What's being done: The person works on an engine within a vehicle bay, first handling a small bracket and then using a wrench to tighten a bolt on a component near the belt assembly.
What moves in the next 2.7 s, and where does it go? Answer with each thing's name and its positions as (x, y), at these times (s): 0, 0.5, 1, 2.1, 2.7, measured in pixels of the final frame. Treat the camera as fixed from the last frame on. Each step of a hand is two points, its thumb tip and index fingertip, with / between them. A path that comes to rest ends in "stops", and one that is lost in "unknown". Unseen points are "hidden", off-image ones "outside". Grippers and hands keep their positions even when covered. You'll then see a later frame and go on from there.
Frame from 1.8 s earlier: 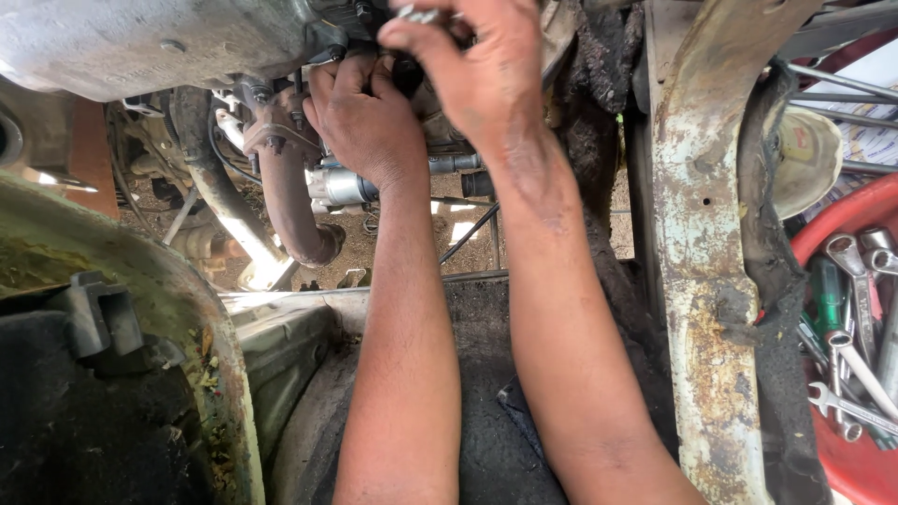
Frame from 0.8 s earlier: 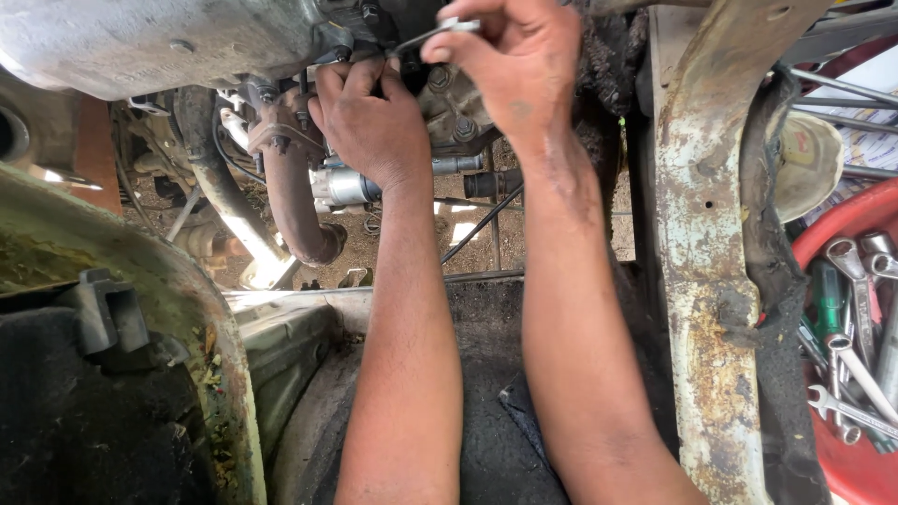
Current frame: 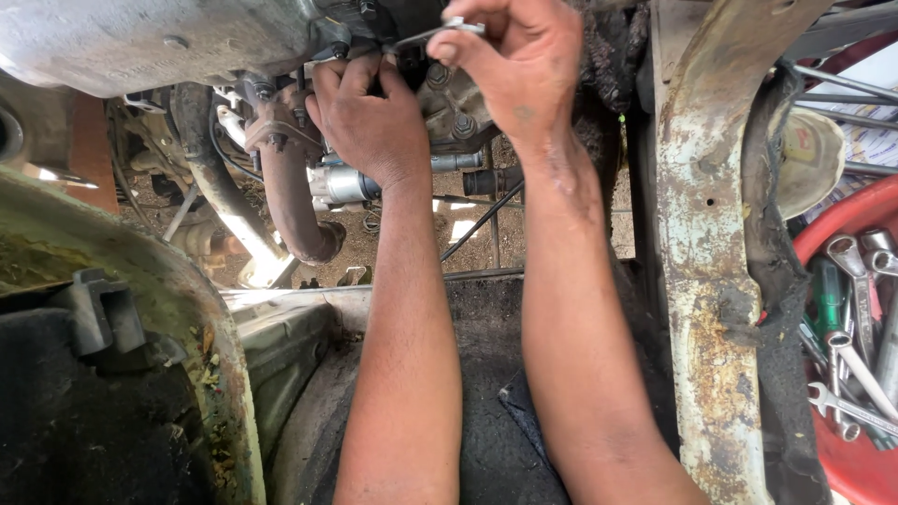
silver combination wrench: (432, 34) (426, 22) (463, 18) (473, 41) (458, 21)
right hand: (439, 40)/(453, 27) (426, 11)/(438, 0) outside (514, 34)/(528, 25) (501, 1)/outside

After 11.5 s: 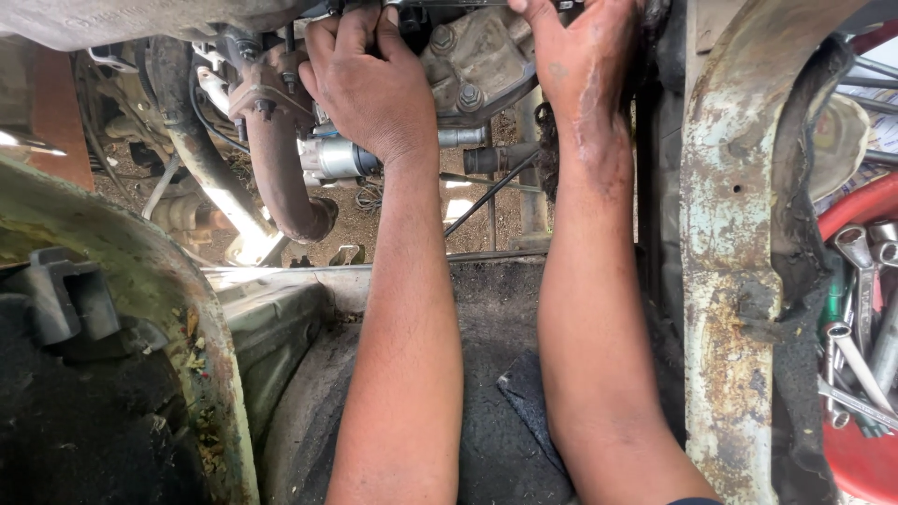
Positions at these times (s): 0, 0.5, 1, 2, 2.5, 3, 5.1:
silver combination wrench: hidden hidden (470, 3) (487, 3) outside outside outside
left hand: (382, 21)/(377, 17) (379, 26)/(380, 18) (387, 36)/(378, 40) (391, 33)/(384, 35) (389, 41)/(380, 51) (416, 15)/(395, 17) (419, 26)/(402, 23)

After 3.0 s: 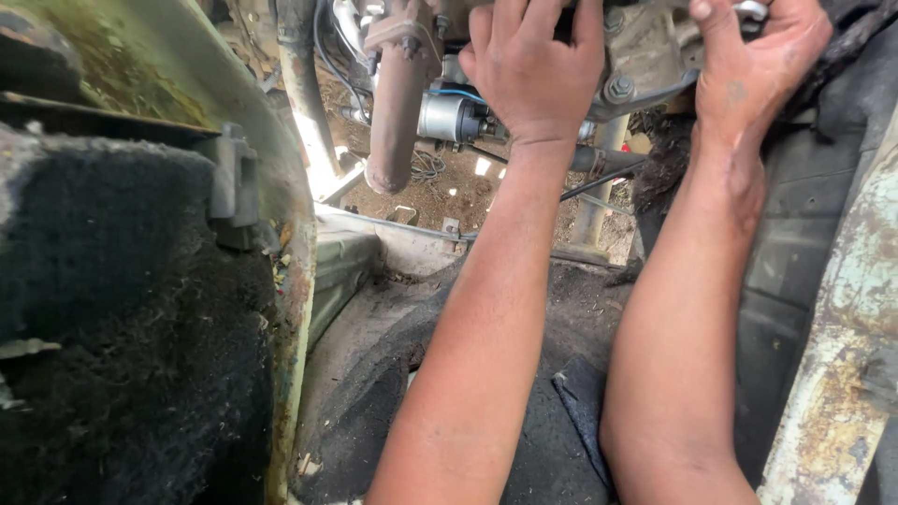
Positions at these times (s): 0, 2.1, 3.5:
silver combination wrench: (681, 3) outside outside
left hand: outside (577, 4)/outside outside
right hand: (696, 5)/outside outside (698, 11)/outside

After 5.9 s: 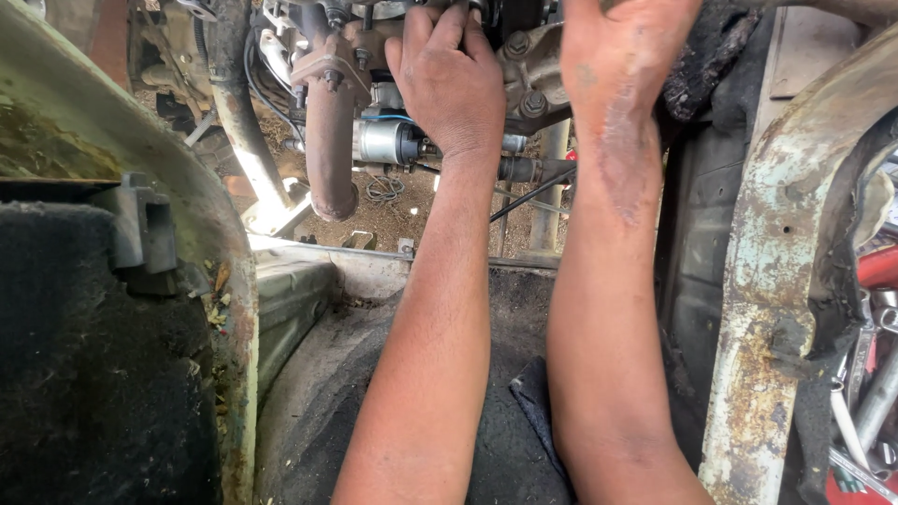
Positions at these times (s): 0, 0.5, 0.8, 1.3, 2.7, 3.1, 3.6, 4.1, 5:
silver combination wrench: hidden (579, 3) outside (556, 24) outside (566, 3) hidden hidden outside
left hand: (467, 21)/(463, 5) (468, 18)/(462, 4) (403, 27)/(400, 5) (436, 145)/(455, 154) (675, 128)/(655, 123) (655, 121)/(645, 123) (622, 109)/(613, 104) (614, 108)/(608, 101) (681, 51)/outside

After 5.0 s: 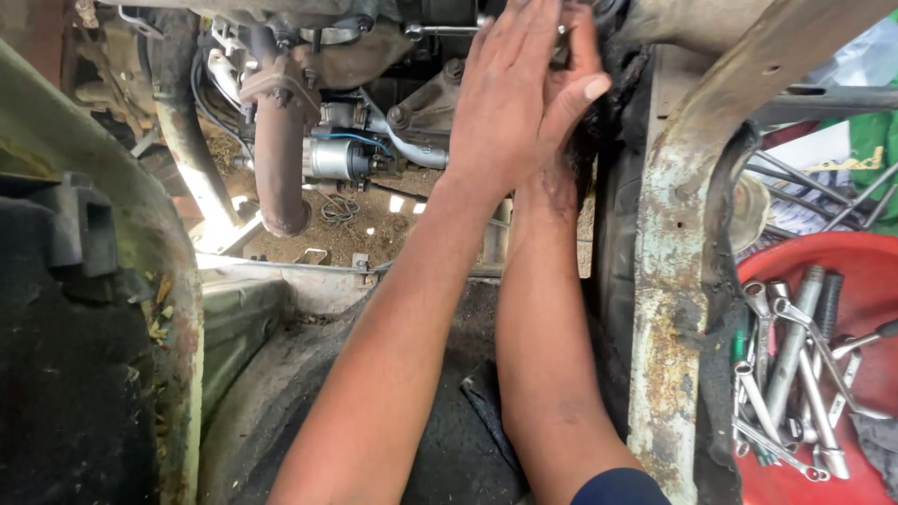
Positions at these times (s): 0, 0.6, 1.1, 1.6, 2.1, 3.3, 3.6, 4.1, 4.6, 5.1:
silver combination wrench: (480, 28) (482, 41) (492, 16) (497, 57) (490, 45) outside outside outside outside outside
left hand: (601, 78)/outside (592, 106)/(555, 31) (584, 79)/outside (446, 57)/(428, 29) (427, 60)/(422, 44) (472, 71)/(417, 21) (473, 71)/(418, 31) (471, 68)/(415, 29) (484, 70)/(417, 26) (493, 72)/(427, 12)
right hand: (591, 52)/(584, 14) (621, 66)/(618, 32) (611, 29)/(602, 29) (527, 72)/(536, 55) (520, 54)/(528, 40) outside outside outside outside outside

